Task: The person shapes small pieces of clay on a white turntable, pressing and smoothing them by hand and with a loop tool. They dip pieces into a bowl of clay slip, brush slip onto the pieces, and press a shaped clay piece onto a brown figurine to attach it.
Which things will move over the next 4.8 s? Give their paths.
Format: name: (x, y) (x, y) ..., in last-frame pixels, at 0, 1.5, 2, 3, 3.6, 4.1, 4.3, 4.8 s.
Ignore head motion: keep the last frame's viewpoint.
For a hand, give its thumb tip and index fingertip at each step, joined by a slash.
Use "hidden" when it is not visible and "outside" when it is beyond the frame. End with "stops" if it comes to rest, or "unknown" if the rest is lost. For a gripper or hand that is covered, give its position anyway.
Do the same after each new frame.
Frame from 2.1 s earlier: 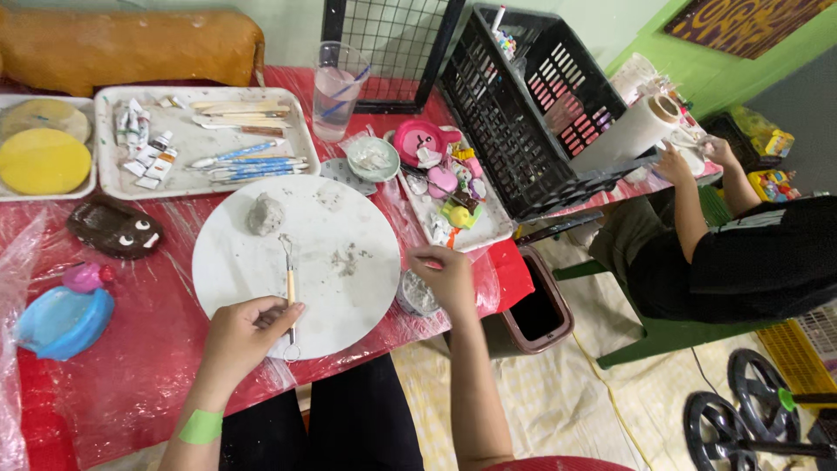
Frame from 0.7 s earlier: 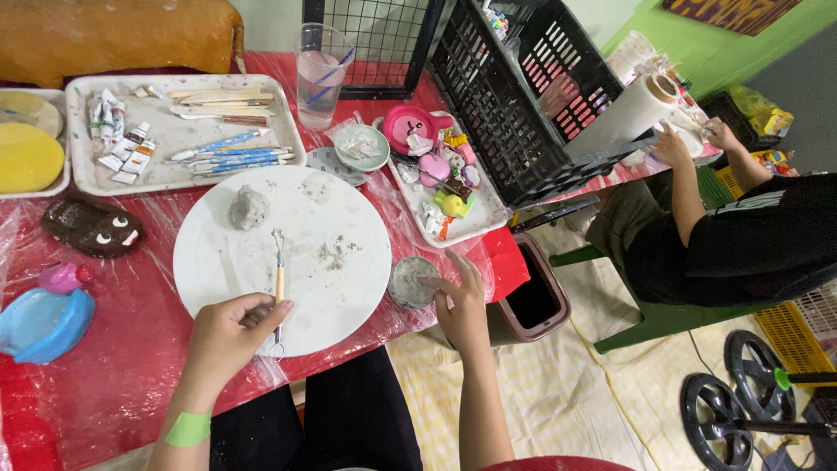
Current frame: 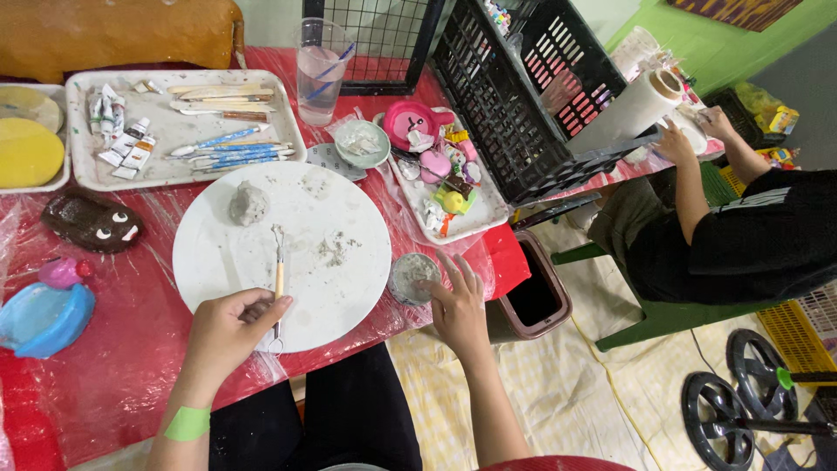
wooden-handled loop tool: (279, 281) (400, 320) (390, 323) (394, 327) (393, 332) (383, 333) (373, 343) (147, 359)
left hand: (288, 304)/(278, 304) (395, 339)/(379, 340) (374, 345)/(361, 348) (380, 344)/(381, 361) (384, 350)/(380, 364) (374, 347)/(378, 360) (368, 358)/(366, 368) (196, 360)/(187, 354)
right hand: (437, 296)/(421, 284) (437, 309)/(435, 290) (431, 313)/(430, 302) (427, 315)/(435, 294) (427, 313)/(432, 297) (426, 318)/(428, 310) (444, 312)/(446, 303) (327, 349)/(337, 325)

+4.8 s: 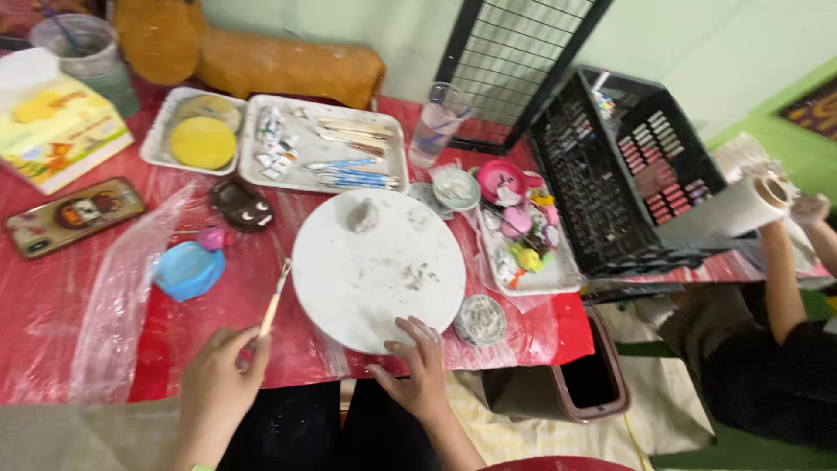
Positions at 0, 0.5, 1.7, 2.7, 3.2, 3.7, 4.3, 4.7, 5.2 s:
wooden-handled loop tool: (269, 315) (238, 298) (246, 296) stops
blue clay dish: (188, 270) (188, 270) (195, 267) (392, 284) (218, 302) (171, 303) stops
brown clay figurine with eyes: (241, 205) (241, 205) (241, 205) (241, 205) (241, 205) (241, 206) (368, 291) (373, 296) (376, 299)
left hand: (268, 340)/(261, 333) (241, 299)/(219, 287) (215, 302)/(201, 292) (379, 275)/(378, 258) (203, 289)/(191, 280) (279, 226)/(246, 192) (363, 317)/(369, 285) (382, 316)/(375, 289) (382, 316)/(376, 288)
right hand: (376, 365)/(392, 344) (407, 352)/(414, 336) (422, 347)/(421, 341) (407, 276)/(404, 272) (363, 305)/(362, 288) (353, 301)/(349, 298) (406, 272)/(392, 269) (382, 263)/(384, 283) (398, 262)/(389, 282)

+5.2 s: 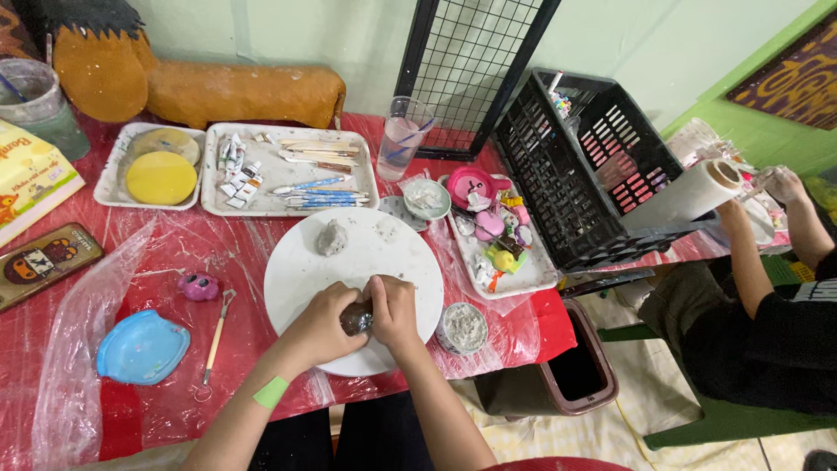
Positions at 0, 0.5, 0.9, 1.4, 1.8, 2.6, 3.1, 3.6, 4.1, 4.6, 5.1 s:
brown clay figurine with eyes: (357, 318) (368, 297) (345, 295) (266, 282) (315, 270) stops
white clay piece: hidden hidden (385, 296) (399, 300) (400, 309) (368, 300) (360, 299) (367, 297) (378, 314) (351, 304) (339, 313)
crumpled gray-brown paint skin: hidden hidden hidden hidden hidden (393, 288) (384, 286) (397, 282) (403, 285) (403, 296) (372, 313)
left hand: (367, 333)/(357, 306) (378, 309)/(368, 286) (370, 315)/(337, 282) (295, 290)/(276, 276) (346, 311)/(334, 268) (369, 323)/(361, 294) (367, 309)/(357, 280) (378, 298)/(366, 281) (379, 320)/(375, 305) (338, 319)/(328, 306) (338, 328)/(324, 318)
right hand: (377, 277)/(370, 298) (405, 257)/(394, 280) (411, 265)/(398, 285) (448, 277)/(421, 296) (440, 265)/(410, 294) (388, 299)/(371, 301) (386, 292)/(384, 298) (400, 289)/(390, 282) (421, 272)/(407, 273) (386, 301)/(391, 287) (362, 323)/(358, 311)

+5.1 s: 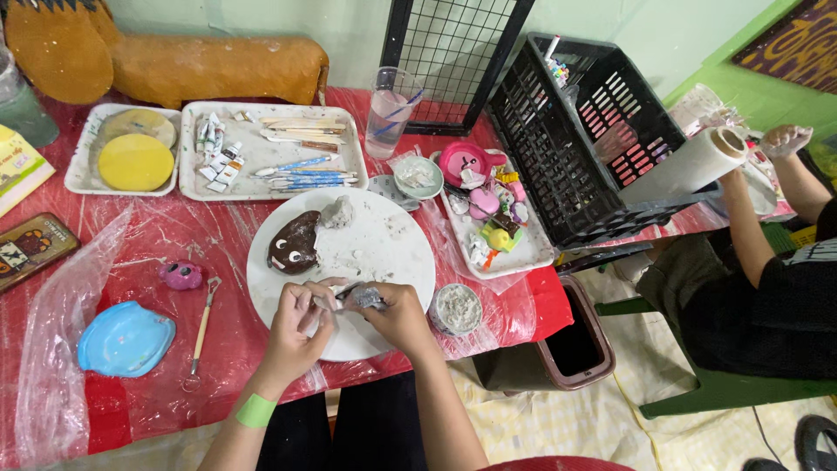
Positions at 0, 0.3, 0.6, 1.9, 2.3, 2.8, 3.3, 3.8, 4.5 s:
white clay piece: (332, 298) (329, 298) (329, 298) (344, 291) (349, 292) (337, 298) (333, 296) (338, 303) (353, 300)
crumpled gray-brown paint skin: (366, 297) (369, 304) (362, 305) (406, 279) (399, 288) (391, 305) (389, 305) (383, 301) (421, 286)
left hand: (332, 313)/(317, 304) (332, 313)/(320, 300) (341, 310)/(327, 296) (342, 307)/(333, 283) (351, 307)/(348, 277) (334, 298)/(337, 284) (329, 307)/(333, 295) (347, 318)/(340, 273) (372, 321)/(358, 275)
right hand: (356, 308)/(352, 295) (354, 306)/(355, 293) (359, 310)/(354, 293) (404, 270)/(405, 266) (392, 277)/(391, 266) (370, 300)/(374, 300) (368, 298)/(369, 283) (372, 293)/(371, 288) (426, 266)/(420, 272)

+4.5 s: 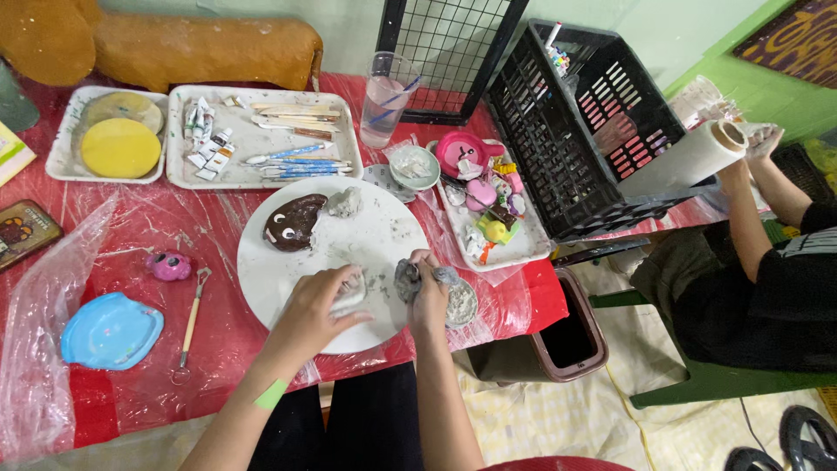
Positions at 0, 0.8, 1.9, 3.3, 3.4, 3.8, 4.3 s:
brown clay figurine with eyes: (294, 224) (294, 224) (302, 220) (318, 263) (324, 267) stops
crumpled gray-brown paint skin: (416, 277) (399, 266) hidden (423, 203) stops
left hand: (366, 313)/(352, 266) (324, 303)/(320, 286) (319, 260)/(295, 220) (326, 290)/(304, 243) (324, 289)/(306, 242) (327, 277)/(319, 247) (323, 276)/(314, 244)
right hand: (421, 258)/(415, 264) (394, 266)/(395, 268) (477, 222)/(457, 246) (343, 281)/(361, 244) (344, 298)/(343, 277) (347, 284)/(347, 280) (345, 297)/(350, 301)

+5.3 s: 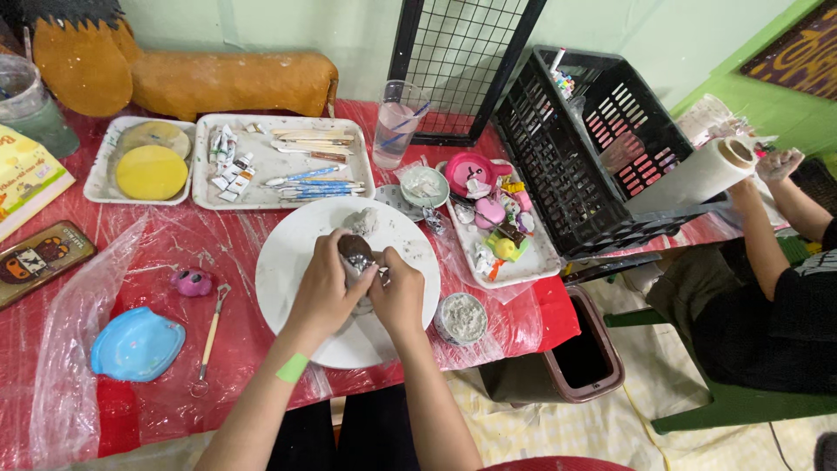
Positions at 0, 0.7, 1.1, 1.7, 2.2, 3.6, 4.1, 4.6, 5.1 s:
brown clay figurine with eyes: (358, 258) (351, 250) (345, 246) (344, 257) (356, 254) (351, 282) (341, 278) (331, 268) (323, 262)
left hand: (375, 269)/(346, 228) (345, 236)/(343, 220) (339, 249)/(334, 221) (350, 267)/(336, 224) (365, 290)/(353, 226) (355, 301)/(353, 255) (369, 308)/(335, 253) (344, 287)/(322, 247) (333, 283)/(306, 240)
right hand: (376, 269)/(378, 264) (379, 259)/(388, 263) (361, 272)/(371, 246) (354, 268)/(355, 244) (377, 259)/(378, 254) (385, 252)/(374, 250) (381, 240)/(378, 244) (394, 248)/(390, 254) (353, 298)/(366, 254)

